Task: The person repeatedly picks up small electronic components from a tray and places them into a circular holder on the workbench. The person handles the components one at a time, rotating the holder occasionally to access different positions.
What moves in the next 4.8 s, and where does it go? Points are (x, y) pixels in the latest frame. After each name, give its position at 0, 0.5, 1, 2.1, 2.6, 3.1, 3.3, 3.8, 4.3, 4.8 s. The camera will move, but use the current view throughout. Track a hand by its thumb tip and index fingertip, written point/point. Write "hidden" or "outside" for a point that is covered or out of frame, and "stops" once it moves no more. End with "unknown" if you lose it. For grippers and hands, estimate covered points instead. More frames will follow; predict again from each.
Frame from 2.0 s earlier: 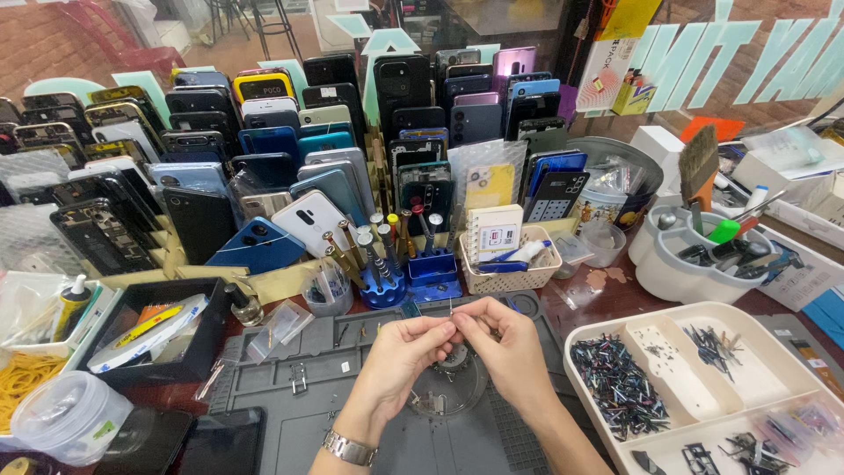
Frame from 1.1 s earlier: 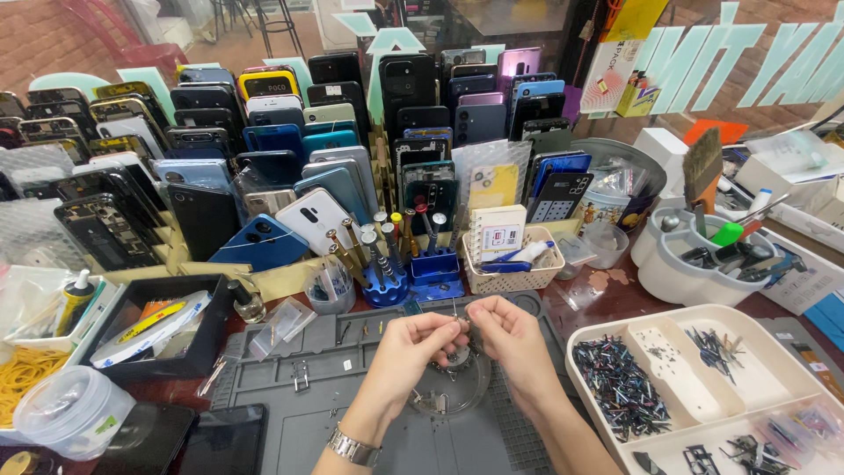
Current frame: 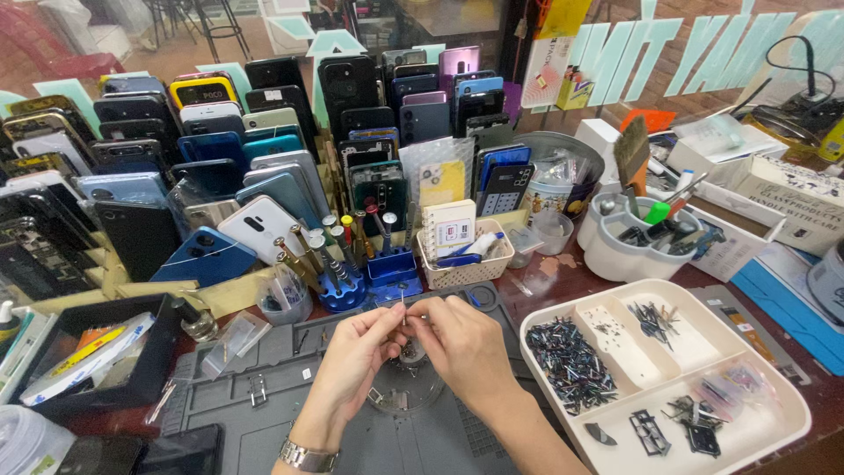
thin silver metal pin: (404, 303) (563, 293) (620, 315) (702, 383) (678, 380) hidden hidden hidden hidden hidden
left hand: (395, 308)/(413, 319) (564, 303)/(568, 320) (626, 331)/(623, 333) (711, 395)/(693, 392) (678, 378)/(673, 373) (701, 410)/(696, 400) (680, 399)/(673, 395) (417, 307)/(420, 305) (392, 315)/(397, 306) (410, 334)/(403, 301)
right hand: (415, 324)/(418, 315) (577, 307)/(586, 303) (634, 328)/(637, 331) (710, 386)/(719, 395) (717, 382)/(688, 376) (709, 409)/(699, 396) (686, 382)/(687, 369) (464, 335)/(461, 325) (415, 367)/(412, 335) (417, 337)/(418, 312)

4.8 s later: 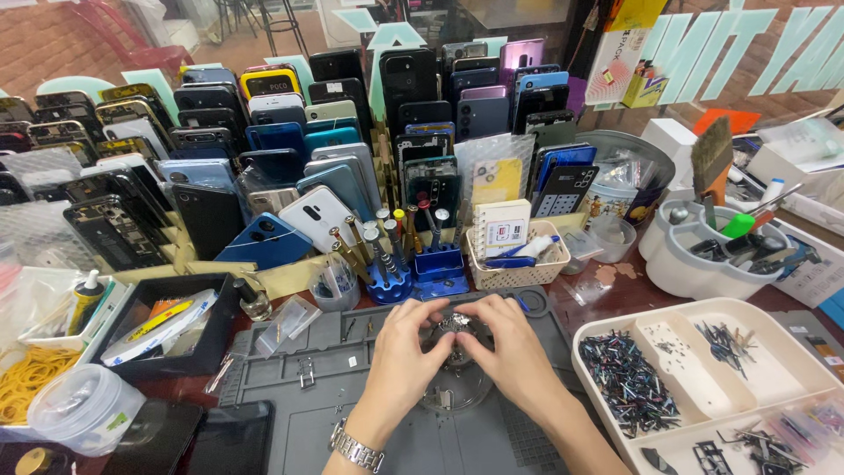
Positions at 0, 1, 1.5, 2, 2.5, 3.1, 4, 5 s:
round magnetic holder covered in screws: (452, 336) (457, 349) (450, 330) (453, 340) (444, 333) (445, 337) (438, 337) (449, 356)
left hand: (451, 335)/(447, 301) (447, 341)/(448, 321) (443, 328)/(442, 312) (440, 318)/(445, 312) (433, 330)/(436, 295) (431, 338)/(442, 300) (422, 338)/(436, 305) (450, 353)/(444, 326)
right hand: (458, 338)/(460, 313) (469, 333)/(458, 319) (466, 346)/(467, 310) (456, 354)/(457, 328) (466, 337)/(464, 319) (468, 326)/(464, 298) (476, 330)/(470, 321) (459, 352)/(452, 326)

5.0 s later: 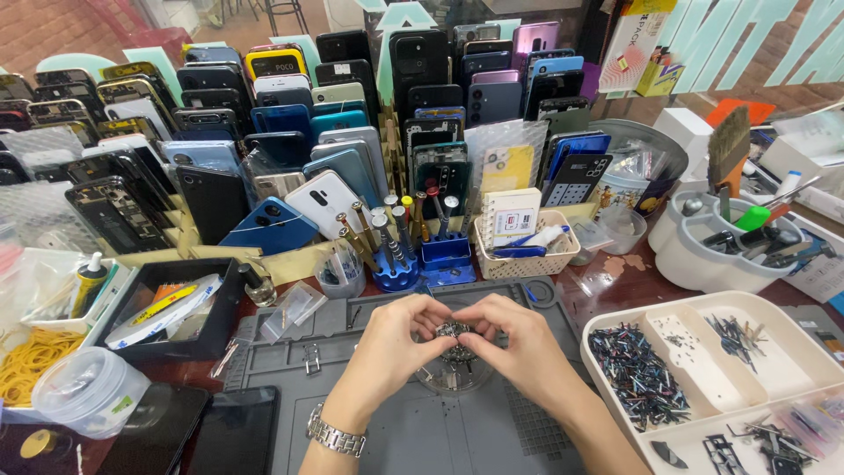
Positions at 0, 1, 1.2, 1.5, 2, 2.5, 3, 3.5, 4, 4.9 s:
tiny dark metal component: hidden (460, 331) (461, 330) (461, 328) (462, 324) (458, 321) hidden hidden hidden (467, 309)
left hand: (455, 341)/(449, 314) (452, 342)/(454, 326) (453, 342)/(456, 328) (455, 338)/(456, 326) (453, 326)/(455, 319) (451, 315)/(451, 319) (444, 308)/(445, 308) (452, 317)/(448, 307) (449, 318)/(443, 311) (453, 305)/(477, 306)
right hand: (464, 341)/(457, 314) (470, 341)/(467, 334) (472, 339)/(467, 331) (468, 332)/(467, 330) (461, 333)/(465, 326) (466, 323)/(468, 323) (468, 315)/(469, 312) (469, 308)/(469, 304) (483, 309)/(484, 305) (478, 318)/(477, 304)

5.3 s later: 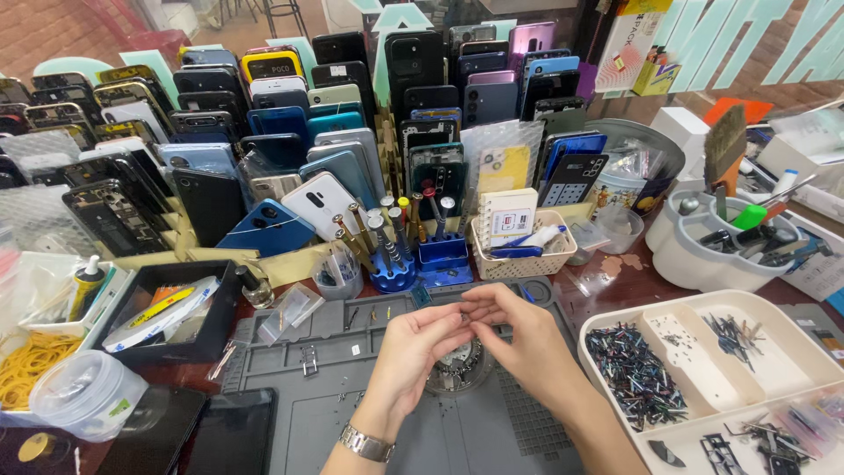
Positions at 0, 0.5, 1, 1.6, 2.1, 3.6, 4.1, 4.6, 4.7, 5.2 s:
tiny dark metal component: (464, 314) (466, 316) (530, 308) (707, 336) (706, 336) (710, 351) hidden hidden hidden hidden
left hand: (453, 314)/(465, 309) (455, 317)/(466, 310) (517, 308)/(529, 304) (694, 332)/(702, 338) (695, 332)/(699, 334) (700, 357)/(695, 351) (698, 351)/(711, 345) (719, 358)/(728, 339) (694, 350)/(700, 318) (491, 339)/(482, 322)
right hand: (476, 325)/(469, 295) (473, 325)/(474, 310) (540, 318)/(542, 312) (722, 339)/(713, 345) (719, 342)/(714, 346) (718, 361)/(726, 356) (719, 359)/(716, 361) (725, 352)/(722, 343) (700, 342)/(697, 334) (518, 324)/(523, 315)

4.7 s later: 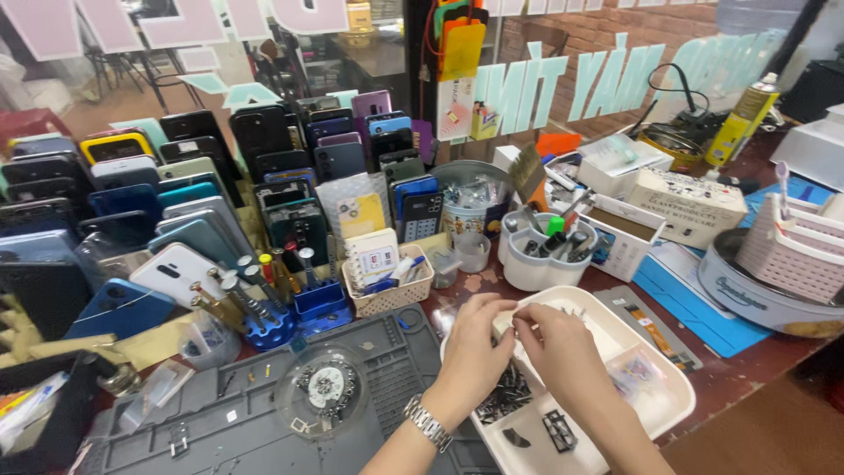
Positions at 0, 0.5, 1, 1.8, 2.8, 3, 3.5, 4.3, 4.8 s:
round magnetic holder covered in screws: (327, 385) (338, 387) (349, 390) (336, 388) (313, 362) (319, 361) (315, 362) (311, 368) (306, 372)
left hand: (510, 334)/(512, 307) (352, 366)/(344, 352) (326, 376)/(325, 359) (316, 387)/(323, 339) (295, 355)/(307, 334) (297, 365)/(306, 332) (303, 368)/(311, 334) (296, 371)/(306, 338) (295, 371)/(301, 342)
right hand: (519, 327)/(520, 321) (369, 346)/(375, 337) (342, 360)/(340, 353) (336, 384)/(343, 367) (300, 393)/(303, 356) (330, 351)/(331, 336) (305, 380)/(324, 344) (335, 361)/(335, 353) (344, 362)/(344, 367)

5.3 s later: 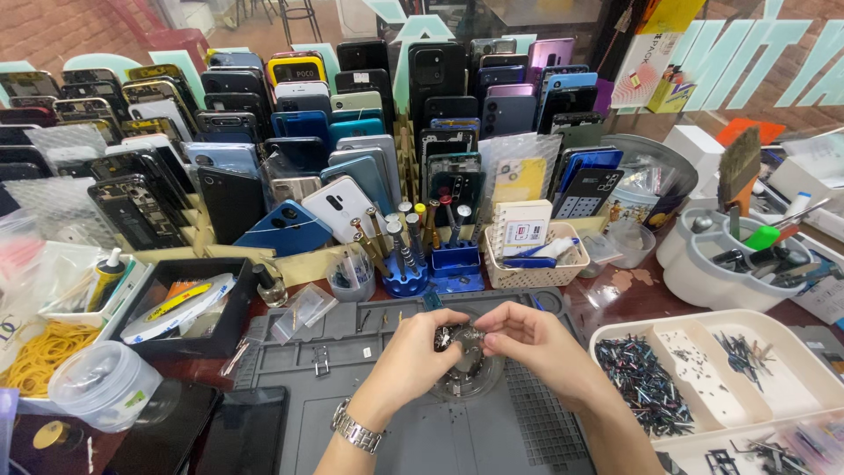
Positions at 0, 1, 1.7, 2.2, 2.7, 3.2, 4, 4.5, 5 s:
small silver metal component: (480, 339) (485, 327) (477, 319) (477, 316) (474, 313) stops
left hand: (459, 347)/(462, 321) (460, 341)/(460, 334) (471, 326)/(471, 319) (468, 313)/(476, 311) (467, 316)/(469, 315) (459, 308)/(468, 307) stops
right hand: (487, 339)/(479, 330) (495, 331)/(488, 324) (483, 328)/(486, 314) (492, 317)/(482, 317) (480, 321)/(474, 314) (488, 316)/(476, 311) (486, 317)/(476, 311) (495, 308)/(477, 308) (490, 311)/(481, 310)

